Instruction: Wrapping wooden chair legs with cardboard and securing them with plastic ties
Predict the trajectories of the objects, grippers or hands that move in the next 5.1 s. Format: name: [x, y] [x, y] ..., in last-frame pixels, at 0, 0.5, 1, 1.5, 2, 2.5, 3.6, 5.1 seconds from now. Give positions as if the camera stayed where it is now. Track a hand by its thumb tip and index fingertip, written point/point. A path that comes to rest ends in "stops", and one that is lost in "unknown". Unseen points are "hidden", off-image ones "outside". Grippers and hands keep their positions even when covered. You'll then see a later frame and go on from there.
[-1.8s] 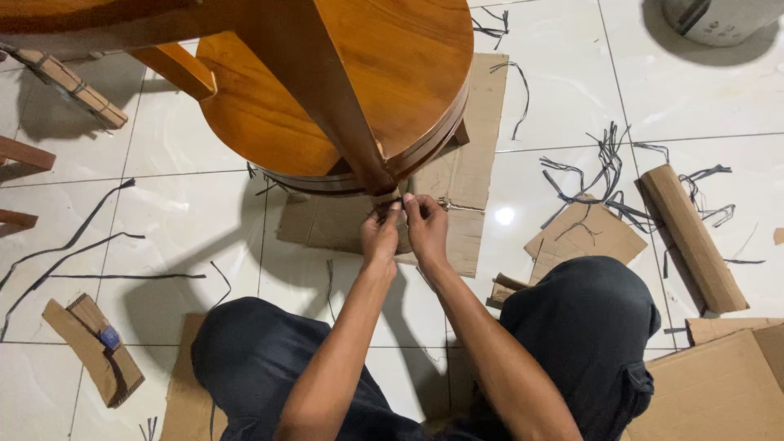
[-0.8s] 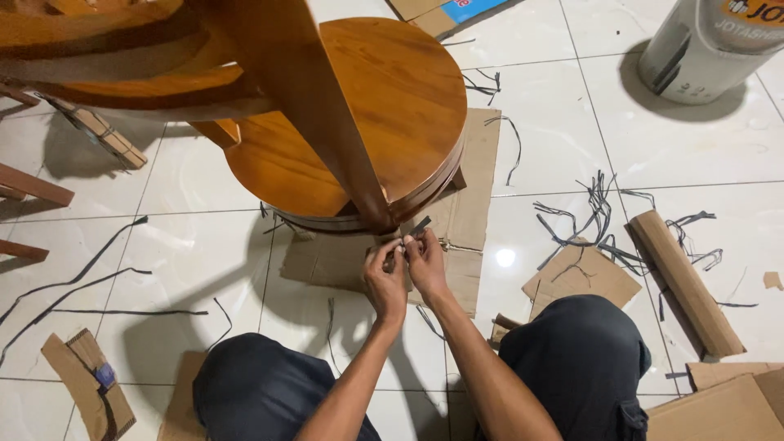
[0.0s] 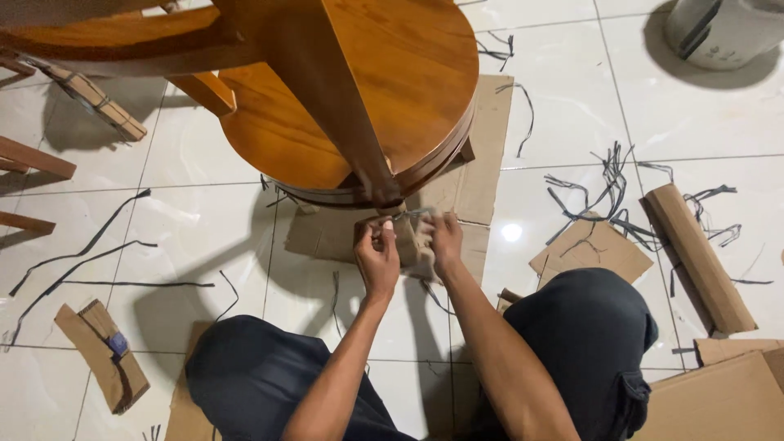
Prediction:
dark plastic tie: hidden hidden hidden [570, 185] [560, 196] [427, 241] [410, 238] [395, 245]
left hand: [389, 225]/[394, 235] [388, 298]/[378, 293] [385, 302]/[378, 295] [400, 307]/[395, 302] [404, 306]/[400, 298] [408, 277]/[411, 276] [413, 243]/[403, 246] [375, 227]/[381, 235]
right hand: [437, 212]/[432, 217] [448, 252]/[445, 251] [567, 197]/[589, 183] [557, 212]/[563, 202] [567, 214]/[576, 195] [430, 253]/[431, 254] [422, 236]/[415, 236] [395, 248]/[401, 218]

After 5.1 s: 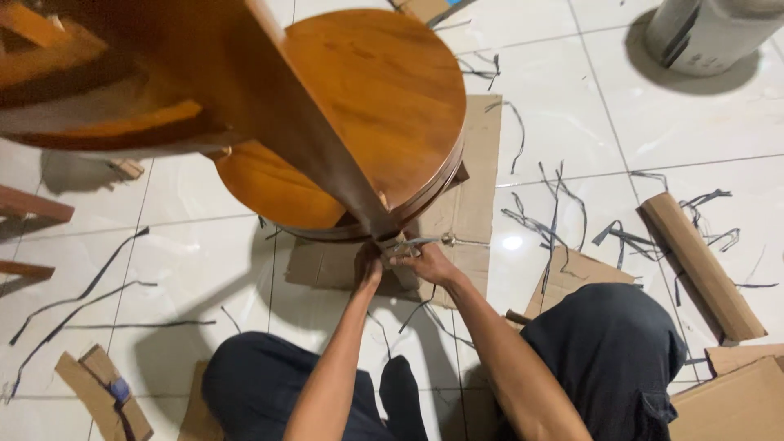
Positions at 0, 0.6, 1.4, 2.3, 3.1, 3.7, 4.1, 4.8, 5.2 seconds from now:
dark plastic tie: [394, 261] [395, 256] [402, 253] [395, 261] [397, 266] [400, 271] [408, 267] [416, 267] [409, 268]
left hand: [373, 244]/[380, 251] [381, 245]/[386, 257] [382, 255]/[390, 270] [391, 269]/[391, 285] [416, 281]/[410, 294] [418, 279]/[412, 292] [399, 263]/[403, 270] [413, 265]/[414, 277] [389, 261]/[391, 262]
right hand: [394, 265]/[398, 234] [394, 259]/[400, 238] [416, 261]/[417, 264] [405, 256]/[403, 253] [411, 272]/[398, 262] [411, 276]/[402, 272] [415, 272]/[413, 279] [423, 281]/[421, 279] [426, 263]/[428, 266]

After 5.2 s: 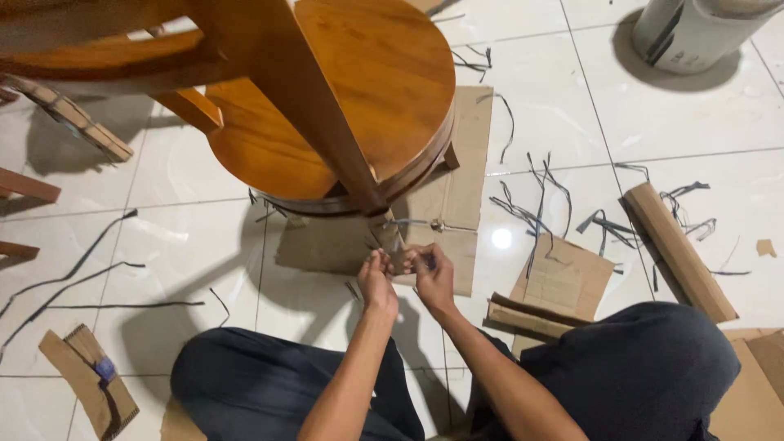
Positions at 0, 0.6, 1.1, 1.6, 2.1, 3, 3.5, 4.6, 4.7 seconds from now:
dark plastic tie: [396, 257] [387, 237] [385, 238] [387, 245] [388, 245] [394, 240] stops
left hand: [376, 251]/[378, 252] [355, 247]/[359, 247] [364, 239]/[368, 245] [370, 246]/[376, 249] [370, 248]/[380, 252] [393, 236]/[389, 240] [398, 232]/[386, 238] [388, 233]/[387, 240] [388, 233]/[387, 240]
right hand: [412, 253]/[414, 255] [432, 216]/[426, 219] [434, 212]/[431, 215] [397, 243]/[402, 237] [404, 232]/[404, 243] [406, 231]/[402, 236] [409, 234]/[402, 241] [401, 237]/[399, 238] [402, 236]/[398, 237]

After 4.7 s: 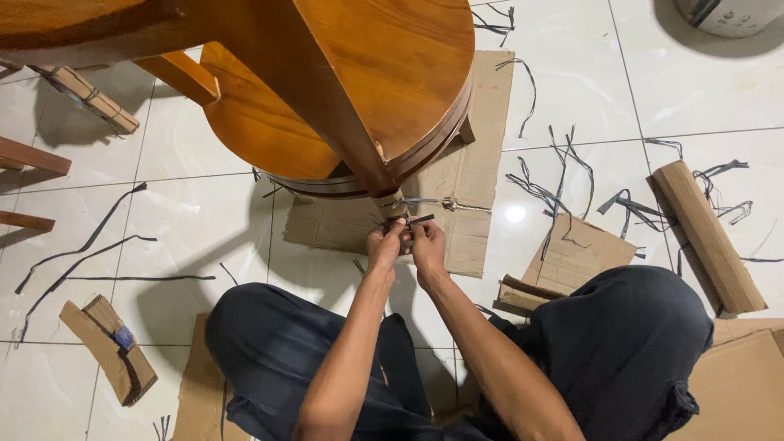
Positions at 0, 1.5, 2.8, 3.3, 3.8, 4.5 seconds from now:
dark plastic tie: [564, 169] [564, 169] [573, 145] [499, 142] [414, 221] [384, 256]
left hand: [400, 219]/[398, 227] [395, 225]/[392, 229] [397, 281]/[394, 277] [395, 266]/[389, 264] [379, 234]/[381, 238] [382, 260]/[390, 256]
right hand: [415, 223]/[410, 224] [428, 206]/[420, 216] [559, 180]/[571, 181] [479, 186]/[476, 185] [410, 218]/[406, 216] [408, 253]/[409, 252]

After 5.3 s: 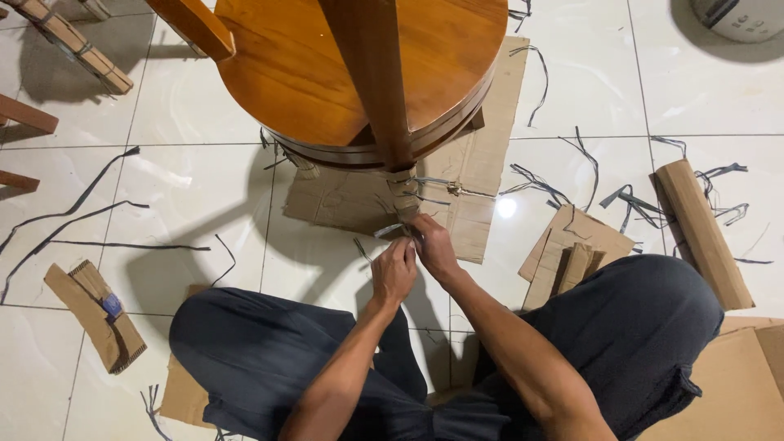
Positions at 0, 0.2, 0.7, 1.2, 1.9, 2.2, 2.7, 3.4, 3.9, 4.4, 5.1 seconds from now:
dark plastic tie: [399, 230] [404, 232] [410, 217] [412, 223] [410, 219] [411, 220] [419, 219] [421, 198] stops
left hand: [410, 247]/[413, 244] [411, 240]/[408, 244] [402, 219]/[402, 222] [403, 211]/[401, 233] [402, 231]/[404, 223] [401, 225]/[401, 225] [408, 214]/[411, 221] [381, 214]/[381, 214] [393, 210]/[402, 217] [406, 210]/[406, 217] [404, 208]/[406, 217]
right hand: [409, 233]/[403, 226] [406, 238]/[397, 230] [414, 221]/[410, 223] [415, 226]/[412, 224] [418, 228]/[414, 223] [417, 227]/[413, 223] [418, 224]/[412, 221] [446, 187]/[436, 194] [432, 173]/[426, 179] [441, 174]/[433, 181] [421, 204]/[421, 206]

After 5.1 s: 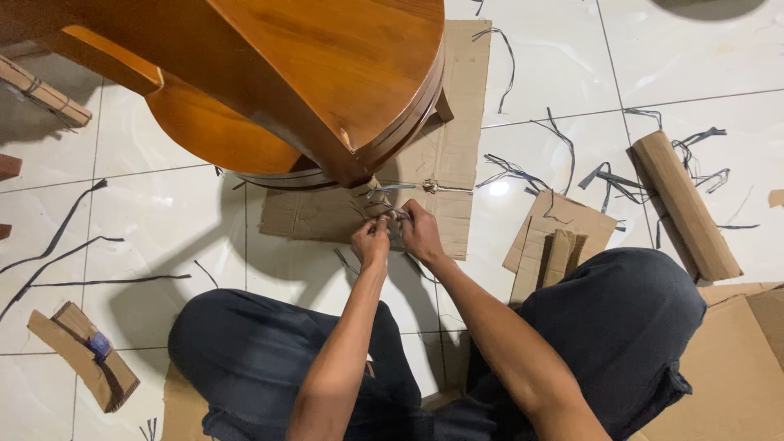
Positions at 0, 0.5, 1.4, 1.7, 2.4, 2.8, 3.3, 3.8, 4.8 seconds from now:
right hand: [402, 216]/[401, 218] [396, 226]/[389, 232] [396, 222]/[393, 226] [404, 220]/[402, 226] [406, 209]/[397, 208] [402, 200]/[398, 205] [407, 205]/[394, 207] [408, 212]/[399, 216] [400, 216]/[393, 223]

